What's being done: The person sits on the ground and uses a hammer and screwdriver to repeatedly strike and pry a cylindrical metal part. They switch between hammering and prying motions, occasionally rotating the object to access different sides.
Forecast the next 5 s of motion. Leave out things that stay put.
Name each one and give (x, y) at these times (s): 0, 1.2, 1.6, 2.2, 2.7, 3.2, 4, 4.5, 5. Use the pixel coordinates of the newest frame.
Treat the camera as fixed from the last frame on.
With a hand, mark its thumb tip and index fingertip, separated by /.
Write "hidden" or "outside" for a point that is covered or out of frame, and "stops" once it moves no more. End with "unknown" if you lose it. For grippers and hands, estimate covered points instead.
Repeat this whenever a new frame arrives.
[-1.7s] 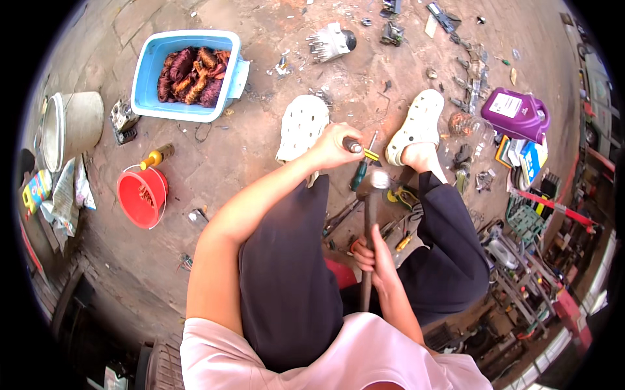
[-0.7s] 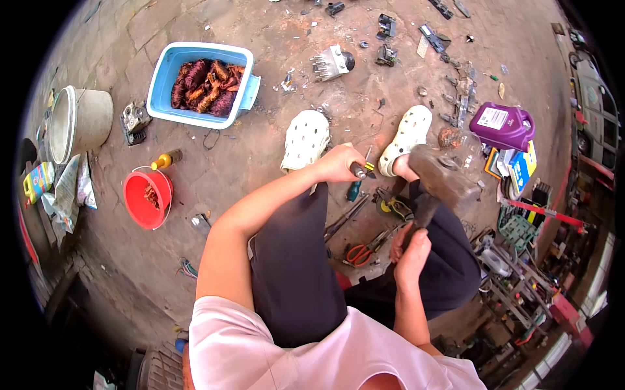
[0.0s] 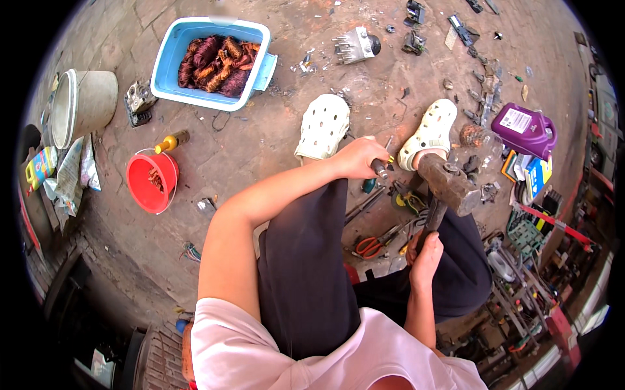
sledgehammer with dark handle: (438, 207) (428, 205) (425, 204) (398, 192) (462, 181) (394, 131) (386, 128) stops
large brown-handled screwdriver: (373, 162) (375, 159) (377, 155) (357, 115) (372, 176) (350, 176) (345, 176) (351, 182) (350, 191)
yellow and black screwdriver: (389, 159) (389, 159) (389, 159) (389, 159) (389, 159) (389, 159) (411, 144) (406, 144) (407, 139)
left hand: (380, 172)/(379, 167) (383, 171)/(379, 164) (385, 167)/(381, 159) (374, 129)/(367, 127) (375, 187)/(372, 182) (358, 190)/(351, 182) (355, 189)/(348, 180) (359, 194)/(357, 185) (356, 200)/(357, 195)
right hand: (435, 231)/(416, 248) (426, 229)/(410, 247) (425, 227)/(410, 245) (400, 210)/(392, 230) (456, 206)/(433, 222) (393, 142)/(403, 155) (360, 145)/(365, 147) (357, 144)/(362, 148) (357, 136)/(362, 145)

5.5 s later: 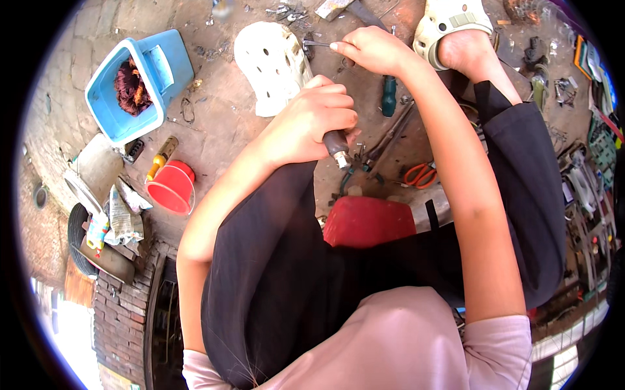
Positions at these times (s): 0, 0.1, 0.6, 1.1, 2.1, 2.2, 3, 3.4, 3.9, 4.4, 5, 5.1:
sledgehammer with dark handle: (367, 18) (367, 18) (367, 18) (367, 18) (367, 18) (367, 18) (367, 18) (367, 18) (367, 18) (367, 18) (336, 20) (336, 20)
large brown-handled screwdriver: (329, 132) (329, 133) (329, 117) (338, 113) (347, 91) (349, 85) (357, 99) (354, 93) (354, 93) (354, 84) (350, 65) (352, 64)
yellow and black screwdriver: (342, 46) (341, 47) (342, 47) (332, 48) (304, 72) (306, 74) (339, 67) (348, 62) (346, 62) (361, 66) (311, 89) (311, 89)
left hand: (350, 135)/(338, 129) (349, 133)/(337, 129) (352, 115)/(336, 115) (359, 113)/(345, 111) (372, 87)/(352, 91) (373, 81)/(352, 87) (371, 105)/(364, 102) (371, 99)/(359, 96) (369, 100)/(361, 99) (367, 92)/(363, 89) (373, 75)/(363, 69) (373, 75)/(363, 69)
right hand: (333, 48)/(350, 54) (334, 47)/(350, 52) (336, 49)/(352, 48) (338, 48)/(354, 48) (387, 36)/(393, 32) (403, 39)/(407, 35) (409, 64)/(412, 48) (412, 59)/(414, 43) (412, 58)/(414, 43) (412, 57)/(417, 47) (387, 18)/(391, 23) (379, 14)/(388, 23)

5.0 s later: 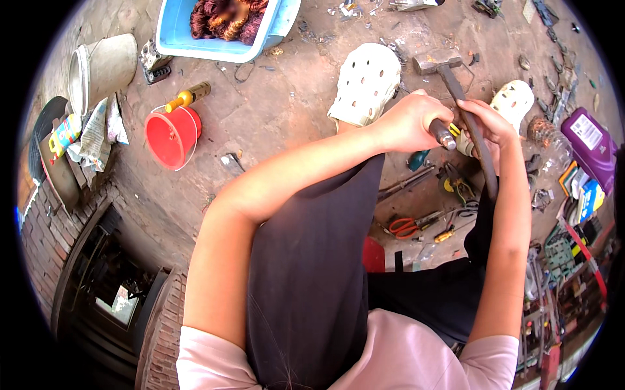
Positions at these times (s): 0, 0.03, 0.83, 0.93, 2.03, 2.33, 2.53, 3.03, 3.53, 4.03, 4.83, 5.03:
sledgehammer with dark handle: (459, 97) (459, 97) (547, 216) (567, 318) (533, 264) (496, 227) (490, 220) (470, 192) (463, 190) (445, 136) (423, 102) (423, 105)
large brown-handled screwdriver: (433, 124) (434, 124) (433, 114) (431, 106) (414, 151) (413, 148) (415, 150) (412, 152) (412, 153) (395, 166) (395, 154) (396, 154)
left hand: (443, 140)/(441, 133) (443, 140)/(441, 132) (446, 126)/(442, 120) (445, 127)/(442, 120) (417, 164)/(416, 161) (415, 163)/(417, 156) (422, 164)/(415, 154) (418, 164)/(414, 156) (418, 164)/(415, 157) (400, 178)/(394, 166) (407, 165)/(400, 156) (408, 165)/(402, 156)
right hand: (458, 102)/(454, 105) (454, 96)/(451, 103) (553, 222)/(506, 219) (563, 331)/(530, 275) (533, 273)/(495, 257) (497, 236)/(468, 240) (491, 228)/(462, 235) (469, 200)/(450, 218) (461, 197)/(445, 216) (444, 129)/(426, 152) (419, 95)/(405, 121) (420, 98)/(403, 124)

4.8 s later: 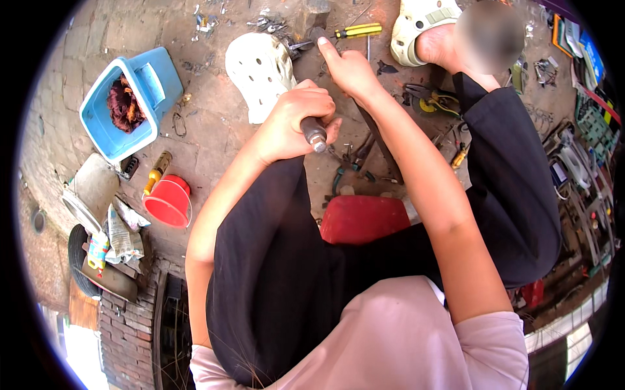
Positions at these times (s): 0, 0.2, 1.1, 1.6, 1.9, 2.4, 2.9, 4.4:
sledgehammer with dark handle: (327, 47) (329, 48) (329, 52) (327, 51) (326, 50) (340, 38) (378, 44) (436, 161)
large brown-handled screwdriver: (309, 125) (327, 116) (331, 109) (336, 103) (335, 100) (313, 106) (290, 114) (297, 101)
left hand: (333, 125)/(313, 124) (335, 123)/(315, 122) (346, 110)/(331, 112) (344, 105)/(330, 109) (347, 98)/(332, 103) (359, 99)/(336, 101) (355, 83)/(330, 91) (356, 74)/(336, 77)
right hand: (319, 42)/(334, 72) (324, 44)/(332, 77) (324, 47)/(338, 79) (323, 48)/(334, 78) (324, 47)/(335, 78) (342, 31)/(346, 71) (400, 43)/(388, 89) (435, 147)/(429, 167)

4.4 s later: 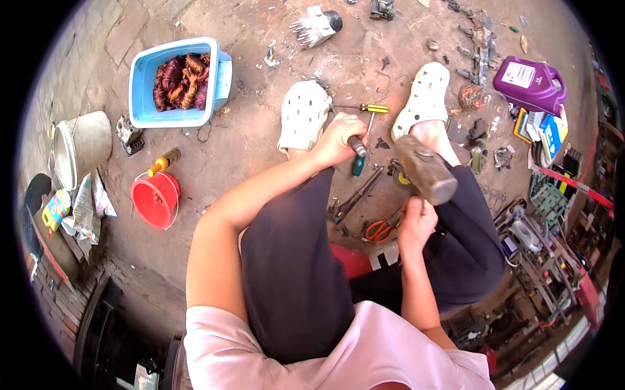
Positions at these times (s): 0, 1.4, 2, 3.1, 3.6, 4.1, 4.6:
sledgehammer with dark handle: (421, 190) (356, 156) stops
large brown-handled screwdriver: (352, 140) (367, 138) stops
yellow and black screwdriver: (363, 107) (363, 109) (426, 105) (365, 136) (382, 126) (379, 125) (376, 119)
cylindrical metal part: (330, 105) hidden (358, 105) (320, 131) (326, 148) (321, 140) (315, 126)
left hand: (367, 142)/(355, 141) (324, 110)/(319, 101) (368, 129)/(366, 91) (328, 145)/(317, 119) (330, 129)/(337, 135) (310, 105)/(334, 138) (282, 98)/(318, 109)
right hand: (415, 193)/(407, 211) (368, 117)/(372, 106) (430, 123)/(431, 109) (365, 146)/(364, 139) (382, 133)/(383, 134) (383, 135)/(384, 136) (381, 135)/(379, 123)

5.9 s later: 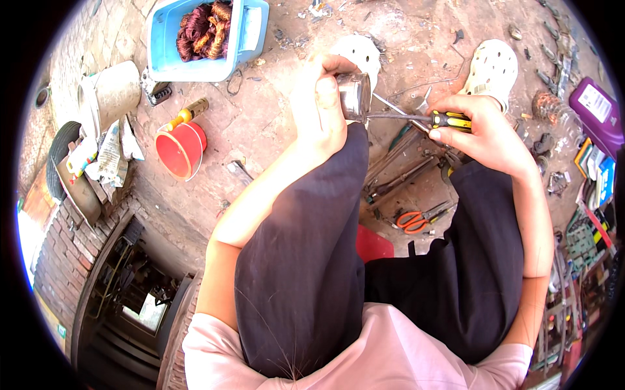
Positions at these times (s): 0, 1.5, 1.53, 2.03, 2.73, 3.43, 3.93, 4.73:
yellow and black screwdriver: (433, 119) (446, 80) (446, 81) (451, 82) (465, 85) (451, 99) (442, 103) (440, 109)
cylindrical metal part: (353, 97) (361, 97) (361, 97) (369, 102) (376, 98) (380, 113) (376, 125) (365, 94)
left hand: (326, 77)/(347, 68) (377, 112)/(370, 65) (378, 113)/(371, 65) (386, 122)/(381, 69) (393, 123)/(379, 62) (398, 142)/(395, 96) (392, 152)/(383, 127) (383, 111)/(371, 75)
right hand: (438, 135)/(436, 115) (457, 84)/(455, 71) (457, 84)/(455, 71) (464, 85)/(459, 71) (481, 84)/(479, 72) (473, 92)/(470, 83) (438, 112)/(456, 92) (444, 118)/(462, 101)

